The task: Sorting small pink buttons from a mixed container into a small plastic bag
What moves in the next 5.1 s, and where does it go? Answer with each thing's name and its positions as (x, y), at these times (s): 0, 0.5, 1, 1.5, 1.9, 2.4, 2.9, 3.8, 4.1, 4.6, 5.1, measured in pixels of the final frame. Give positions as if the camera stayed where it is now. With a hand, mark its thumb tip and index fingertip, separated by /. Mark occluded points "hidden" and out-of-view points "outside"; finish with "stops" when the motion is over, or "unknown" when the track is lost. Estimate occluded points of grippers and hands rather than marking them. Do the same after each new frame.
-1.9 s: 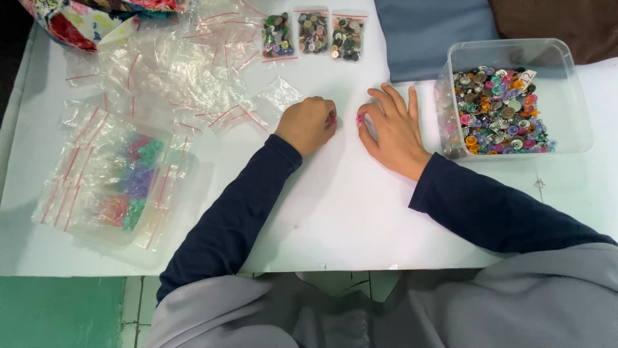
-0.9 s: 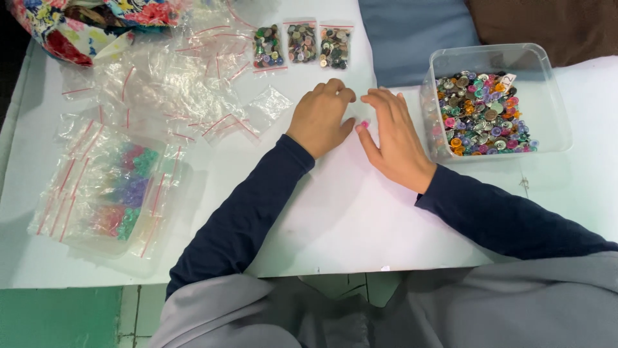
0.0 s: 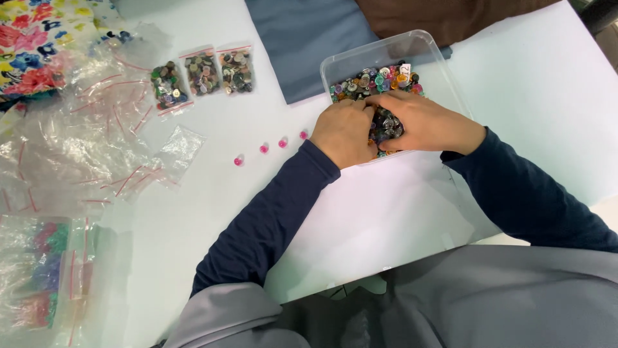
left hand: (372, 140)/(369, 117) (365, 131)/(363, 134) (368, 110)/(372, 100) (377, 130)/(354, 117) (359, 134)/(353, 133) (365, 119)/(372, 115) (361, 114)/(371, 107) (368, 115)/(375, 112) (367, 117)/(375, 112) (363, 114)/(374, 99) (362, 115)/(374, 89)
right hand: (375, 149)/(366, 102) (374, 137)/(368, 111) (388, 104)/(369, 99) (405, 94)/(379, 76) (398, 110)/(383, 105) (391, 114)/(388, 108) (393, 116)/(393, 112) (394, 119)/(390, 110) (387, 127)/(386, 112) (386, 99)/(384, 91) (377, 97)/(387, 98)

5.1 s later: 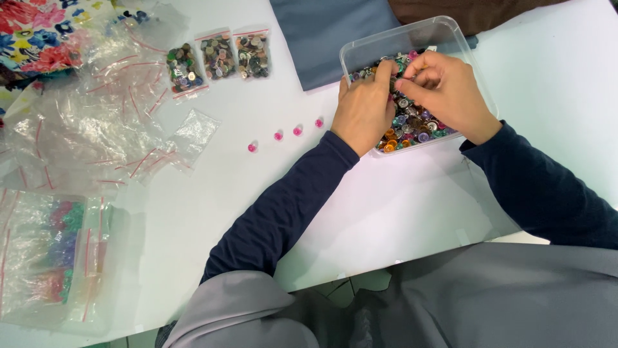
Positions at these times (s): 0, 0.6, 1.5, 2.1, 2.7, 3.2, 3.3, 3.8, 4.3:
pink button: hidden (345, 86) hidden hidden (293, 142) (299, 140) (300, 140) (306, 137) (306, 137)
pink button: (409, 80) (372, 102) (320, 132) (319, 133) (322, 132) (322, 132) (322, 132) (322, 132) hidden
left hand: (379, 103)/(393, 75) (351, 85)/(346, 81) (292, 145)/(294, 127) (299, 141)/(299, 125) (296, 147)/(292, 122) (366, 123)/(370, 96) (370, 112)/(375, 103) (372, 102)/(374, 106) (381, 98)/(383, 97)
right hand: (396, 84)/(407, 85) (391, 79)/(384, 71) (313, 142)/(309, 129) (310, 140)/(302, 121) (309, 145)/(302, 111) (377, 99)/(375, 27) (392, 110)/(390, 44) (395, 131)/(381, 78) (397, 108)/(387, 94)

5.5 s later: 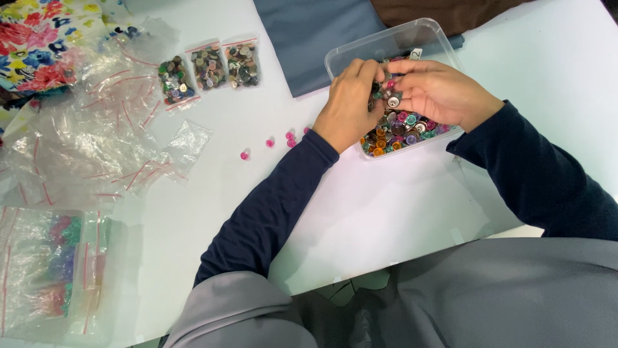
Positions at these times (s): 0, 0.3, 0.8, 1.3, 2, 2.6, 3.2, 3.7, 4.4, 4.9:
pink button: (390, 85) (383, 88) (382, 91) (376, 93) (378, 87) (317, 104) (242, 163) (240, 159) (244, 158) (247, 157)
left hand: (377, 102)/(380, 84) (377, 106)/(384, 85) (378, 95)/(381, 88) (369, 100)/(376, 90) (373, 93)/(384, 84) (314, 109)/(320, 95) (236, 171)/(232, 162) (238, 169)/(232, 160) (256, 156)/(250, 139) (355, 116)/(359, 99)
right hand: (392, 85)/(374, 72) (391, 84)/(373, 69) (387, 87)/(374, 66) (410, 63)/(389, 52) (390, 81)/(380, 62) (350, 80)/(345, 70) (257, 159)/(251, 150) (261, 157)/(256, 143) (269, 164)/(267, 158) (371, 83)/(363, 79)

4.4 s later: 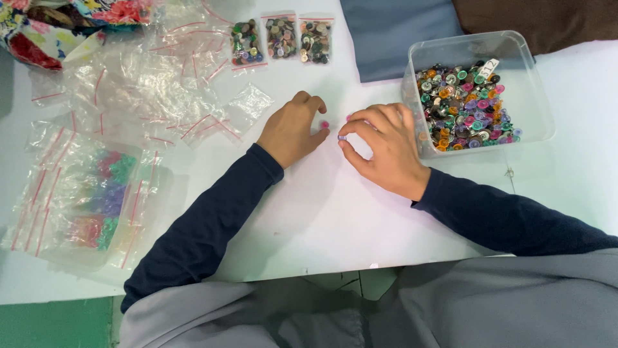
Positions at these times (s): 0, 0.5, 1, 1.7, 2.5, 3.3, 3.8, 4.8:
pink button: hidden hidden hidden (436, 89) (332, 133) (326, 124) (332, 125) (332, 125)
left hand: (322, 132)/(321, 113) (438, 110)/(448, 94) (427, 100)/(429, 93) (434, 92)/(432, 84) (301, 136)/(303, 118) (302, 132)/(306, 124) (306, 134)/(308, 115) (452, 147)/(452, 94)
right hand: (343, 140)/(344, 133) (457, 82)/(449, 77) (453, 109)/(454, 110) (455, 88)/(446, 85) (334, 136)/(335, 129) (331, 127)/(324, 122) (332, 131)/(328, 116) (472, 139)/(457, 80)

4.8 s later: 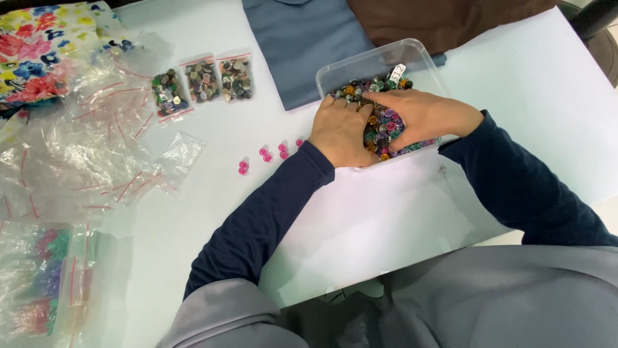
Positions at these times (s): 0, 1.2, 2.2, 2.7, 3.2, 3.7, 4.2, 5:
pink button: hidden (385, 103) (381, 102) (379, 101) (379, 110) (374, 103) (371, 100) (217, 174)
pink button: hidden hidden hidden hidden hidden hidden (390, 90) (224, 155)
left hand: (378, 160)/(369, 107) (365, 112)/(376, 93) (375, 110)/(382, 102) (378, 109)/(383, 95) (382, 115)/(382, 104) (375, 108)/(380, 94) (369, 106)/(372, 97) (213, 184)/(209, 175)
right hand: (387, 153)/(364, 96) (383, 106)/(363, 92) (384, 99)/(372, 82) (385, 99)/(376, 79) (389, 100)/(371, 90) (398, 134)/(402, 127) (391, 98)/(391, 87) (215, 164)/(208, 159)

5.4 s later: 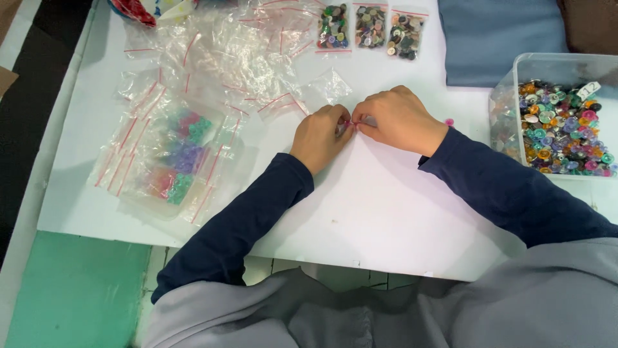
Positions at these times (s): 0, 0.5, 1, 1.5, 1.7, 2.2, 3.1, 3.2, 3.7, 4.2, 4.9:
small clear zip bag: (328, 90) (328, 90) (335, 60) (401, 64) (388, 123) (381, 131) (380, 126) (381, 124) (369, 116) (362, 95) (352, 102)
pink button: (388, 122) (388, 122) (388, 122) (388, 122) (388, 122) (388, 122) (388, 122) (388, 122) (388, 122) (388, 122) (416, 75)
pink button: (385, 127) (385, 127) (385, 127) (385, 127) (385, 127) (385, 127) (385, 127) (385, 127) (385, 127) (385, 127) (413, 78)
left hand: (350, 127)/(345, 121) (319, 122)/(319, 109) (324, 83)/(326, 83) (368, 83)/(375, 81) (388, 67)/(393, 68) (395, 121)/(396, 116) (400, 112)/(392, 109) (401, 117)/(396, 113) (394, 91)/(400, 111) (379, 63)/(391, 96) (375, 58)/(389, 97)
right hand: (361, 126)/(362, 126) (353, 116)/(349, 102) (348, 87)/(351, 53) (420, 87)/(420, 67) (416, 116)/(407, 93) (422, 111)/(425, 104) (407, 124)/(410, 114) (409, 122)/(411, 116) (413, 117)/(411, 120) (403, 110)/(407, 89) (417, 83)/(416, 73)

